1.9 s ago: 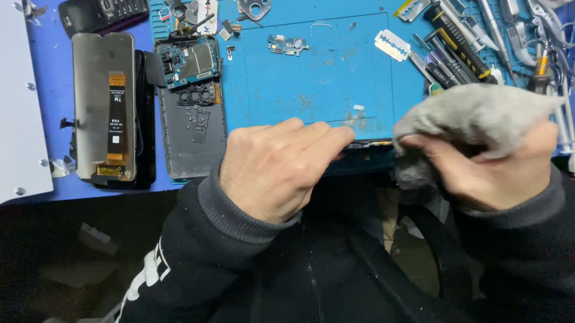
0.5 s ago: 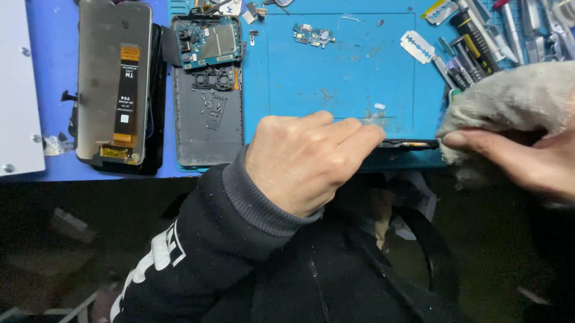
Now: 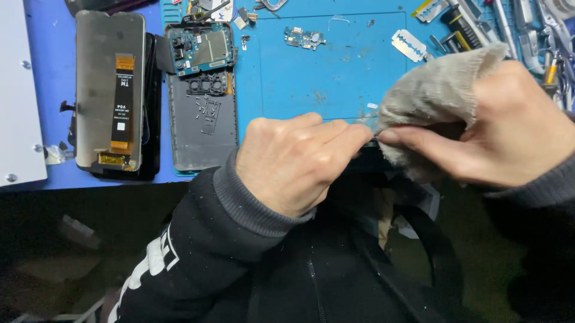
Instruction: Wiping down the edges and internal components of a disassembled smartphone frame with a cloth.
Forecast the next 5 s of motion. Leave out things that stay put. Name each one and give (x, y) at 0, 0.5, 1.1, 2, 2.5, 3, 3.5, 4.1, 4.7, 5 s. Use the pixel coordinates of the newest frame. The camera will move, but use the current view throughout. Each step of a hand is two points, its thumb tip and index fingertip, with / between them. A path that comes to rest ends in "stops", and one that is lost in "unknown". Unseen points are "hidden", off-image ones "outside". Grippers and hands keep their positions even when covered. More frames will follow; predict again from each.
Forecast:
black smartphone frame with battery: (359, 144) (365, 144) (363, 143) (362, 144) (363, 146) (363, 146) (325, 152) (309, 145) (308, 146) (297, 154)
gray wiping cloth: (431, 100) (495, 97) (473, 101) (418, 100) (498, 109) (438, 107) (469, 111) (358, 113) (333, 118) (330, 134)
left hand: (335, 151)/(362, 133) (330, 149)/(358, 132) (345, 150)/(353, 138) (352, 151)/(351, 142) (348, 150)/(352, 140) (342, 151)/(351, 141) (287, 159)/(292, 141) (292, 152)/(291, 134) (300, 153)/(294, 136) (298, 162)/(291, 143)
right hand: (412, 135)/(413, 115) (438, 133)/(435, 116) (428, 135)/(425, 112) (402, 133)/(401, 115) (453, 129)/(441, 113) (412, 129)/(399, 115) (425, 137)/(413, 125) (338, 142)/(325, 128) (319, 146)/(314, 137) (307, 151)/(301, 137)

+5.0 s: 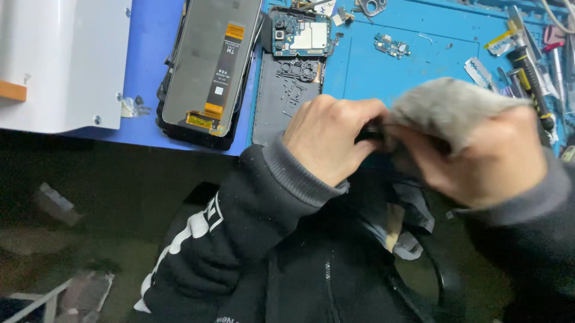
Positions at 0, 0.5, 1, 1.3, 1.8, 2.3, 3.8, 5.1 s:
black smartphone frame with battery: (386, 133) (454, 98) (497, 97) (506, 101) (511, 98) (502, 99) (488, 97) (504, 76)
gray wiping cloth: (445, 112) (525, 101) outside outside outside outside outside outside
left hand: (384, 140)/(383, 122) (474, 106)/(491, 81) (498, 112)/(516, 87) (506, 114)/(524, 90) (513, 108)/(525, 84) (512, 108)/(519, 85) (508, 108)/(492, 94) (521, 97)/(500, 75)
right hand: (410, 127)/(414, 111) (482, 102)/(490, 85) (538, 88)/(550, 81) (547, 87)/(546, 88) (564, 93)/(552, 93) (563, 93)/(548, 101) (538, 93)/(540, 87) outside

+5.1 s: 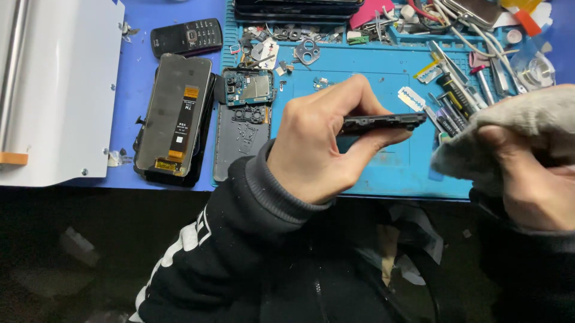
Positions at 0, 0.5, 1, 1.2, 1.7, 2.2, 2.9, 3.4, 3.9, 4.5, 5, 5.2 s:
black smartphone frame with battery: (379, 124) (381, 127) (382, 134) (377, 137) (382, 140) (391, 135) (383, 132) (359, 118) (345, 240) (349, 234) stops
gray wiping cloth: (512, 130) (481, 111) (481, 106) (450, 111) (463, 103) (473, 97) (495, 142) (505, 160) (452, 197) (365, 213) (370, 216) (366, 208)
left hand: (397, 137)/(374, 124) (394, 138)/(372, 124) (396, 147)/(391, 128) (378, 150)/(394, 120) (389, 154)/(399, 123) (394, 152)/(402, 121) (382, 147)/(397, 108) (360, 143)/(343, 98) (350, 246)/(353, 220) (356, 238)/(350, 201) (357, 233)/(348, 197) (358, 234)/(349, 197)
right hand: (480, 127)/(482, 121) (429, 113)/(438, 94) (427, 128)/(422, 129) (393, 133)/(389, 122) (393, 129)/(396, 136) (390, 120)/(395, 116) unknown

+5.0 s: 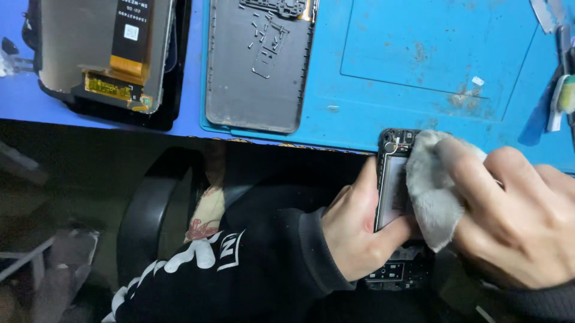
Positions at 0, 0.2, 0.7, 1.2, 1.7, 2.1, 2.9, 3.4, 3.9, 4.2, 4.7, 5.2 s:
black smartphone frame with battery: (402, 208) (403, 208) (403, 204) (407, 199) (422, 209) (437, 211) (455, 133) (446, 126) (433, 119) (434, 118) (432, 127) (430, 126)
gray wiping cloth: (437, 187) (433, 172) (429, 167) (425, 159) (555, 160) (553, 179) (532, 217) (564, 207) (554, 220) (556, 211) (543, 177) (547, 178)
left hand: (422, 217)/(412, 153) (423, 218)/(411, 154) (416, 215)/(409, 152) (421, 207)/(415, 147) (419, 232)/(424, 165) (452, 240)/(451, 153) (427, 172)/(521, 72) (454, 185)/(519, 81) (452, 172)/(497, 83) (454, 166)/(495, 75) (449, 181)/(501, 85) (447, 174)/(494, 87)
right hand: (462, 211)/(446, 167) (456, 199)/(446, 161) (462, 206)/(466, 181) (441, 184)/(470, 185) (553, 157)/(527, 158) (522, 168)/(511, 153) (521, 230)/(502, 221) (512, 192)/(499, 175) (501, 189)/(508, 164) (505, 180)/(513, 172) (507, 169)/(510, 131) (510, 162)/(508, 128)

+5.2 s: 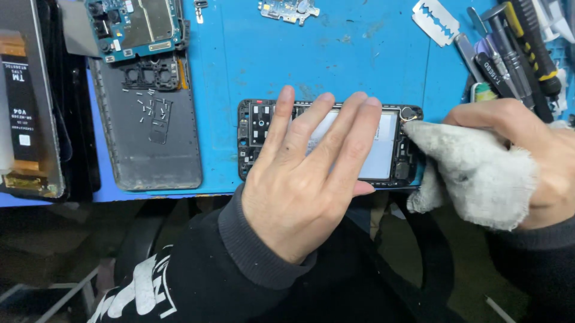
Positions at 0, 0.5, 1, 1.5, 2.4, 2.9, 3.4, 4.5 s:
black smartphone frame with battery: (331, 144) (329, 144) (327, 143) (330, 146) (354, 121) (337, 159) (346, 186) (362, 195)
gray wiping cloth: (472, 175) (466, 171) (475, 166) (487, 163) (523, 146) (519, 152) hidden (466, 169)
left hand: (365, 185)/(372, 103) (363, 181)/(368, 103) (363, 182)/(364, 97) (366, 186)/(368, 103) (412, 186)/(441, 69) (409, 215)/(417, 195) (366, 254)/(378, 240) (356, 254)/(371, 239)
right hand: (440, 159)/(425, 128) (439, 150)/(445, 126) (436, 155)/(437, 128) (438, 156)/(442, 130) (505, 138)/(519, 98) (506, 110)/(508, 94) unknown

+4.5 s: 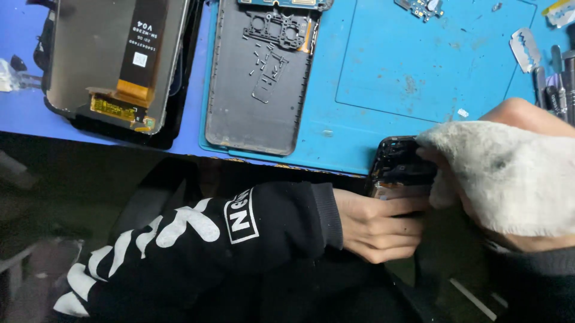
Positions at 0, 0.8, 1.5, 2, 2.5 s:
black smartphone frame with battery: (401, 190) (401, 188) (406, 184) (407, 184) (407, 212)
gray wiping cloth: (503, 175) (463, 147) (542, 155) hidden hidden
left hand: (388, 246)/(406, 231) (395, 245)/(400, 236) (407, 243)/(416, 234) (428, 258)/(447, 254) (434, 301)/(458, 302)
right hand: (446, 180)/(432, 167) (423, 163)/(409, 138) (444, 158)/(445, 122) unknown

